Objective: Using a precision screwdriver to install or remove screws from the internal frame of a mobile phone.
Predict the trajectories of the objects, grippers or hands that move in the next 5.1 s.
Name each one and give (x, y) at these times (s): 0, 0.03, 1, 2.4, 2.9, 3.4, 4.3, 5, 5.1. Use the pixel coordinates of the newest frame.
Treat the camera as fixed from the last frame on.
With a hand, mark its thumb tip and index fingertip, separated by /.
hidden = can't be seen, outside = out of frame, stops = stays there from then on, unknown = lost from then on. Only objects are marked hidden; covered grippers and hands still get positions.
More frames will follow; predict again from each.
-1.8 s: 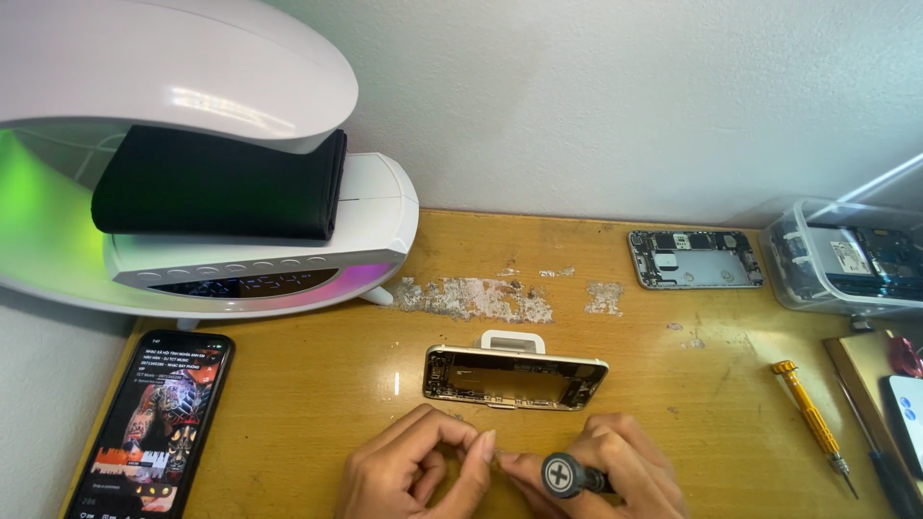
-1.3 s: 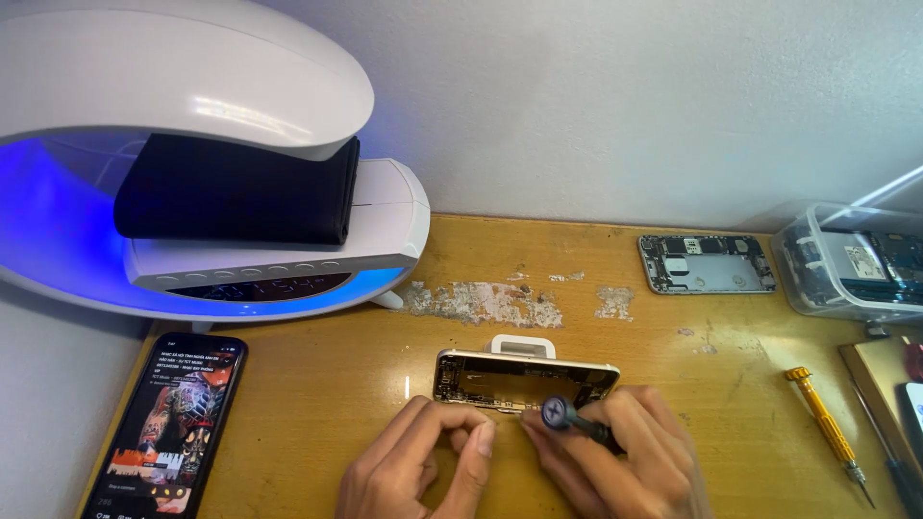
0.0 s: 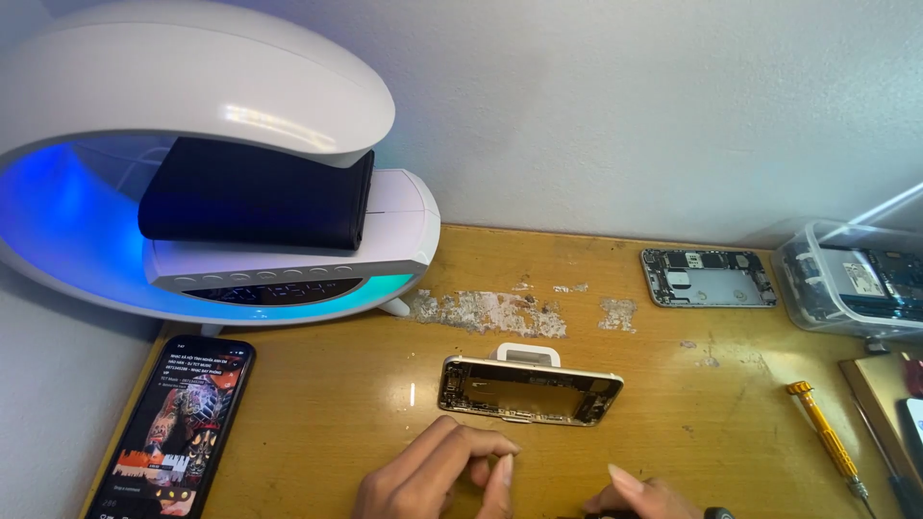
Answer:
black precision screwdriver: (635, 515) (634, 515) hidden outside (721, 446) (636, 400) (620, 407) stops
left hand: (499, 449)/(516, 455) (498, 449)/(514, 455) (564, 491)/outside (568, 501)/(544, 507) (548, 479)/(536, 459) (488, 452)/(500, 383) (487, 465)/(505, 383) stops

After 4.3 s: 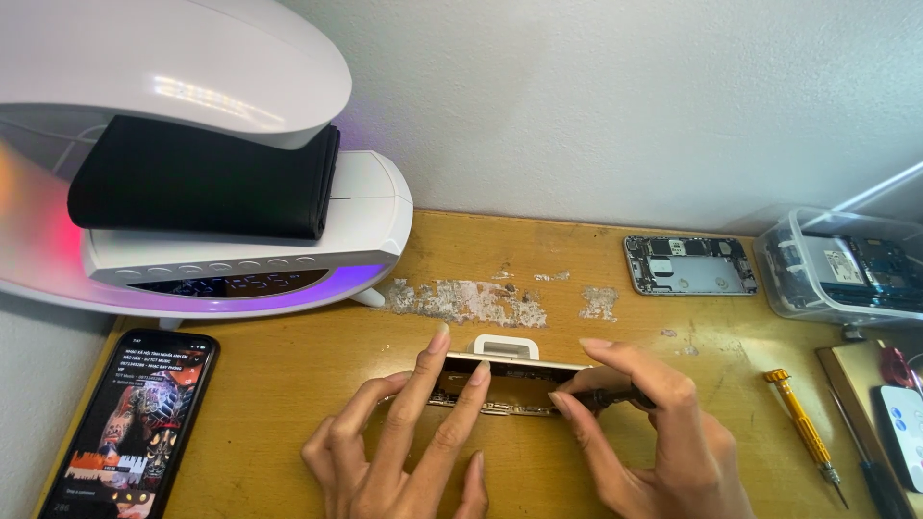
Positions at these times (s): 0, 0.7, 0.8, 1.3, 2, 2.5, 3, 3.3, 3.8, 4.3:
black precision screwdriver: (606, 398) (604, 399) (603, 398) (603, 397) (608, 365) (605, 361) (605, 360) (605, 354) stops
right hand: (563, 398)/(598, 345) (562, 399)/(597, 345) (561, 398)/(598, 347) (561, 396)/(597, 343) (577, 356)/(583, 290) (583, 346)/(569, 293) (575, 366)/(569, 271) (594, 365)/(568, 270) (577, 356)/(547, 288) (571, 351)/(536, 295)

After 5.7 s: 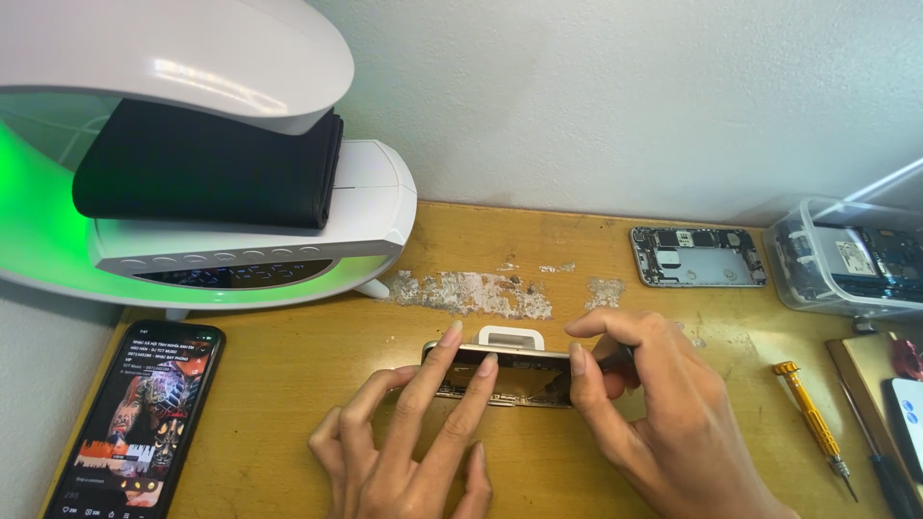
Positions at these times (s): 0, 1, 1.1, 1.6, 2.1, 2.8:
black precision screwdriver: (610, 362) (617, 364) (624, 384) (604, 480) (610, 475) (610, 471)
left hand: (465, 446)/(493, 365) (466, 450)/(495, 364) (465, 450)/(494, 365) (468, 453)/(508, 400) (494, 473)/(512, 461) (544, 507)/(518, 483)
right hand: (578, 362)/(577, 333) (619, 342)/(614, 320) (647, 351)/(644, 332) (630, 442)/(617, 434) (637, 436)/(630, 429) (641, 429)/(627, 427)

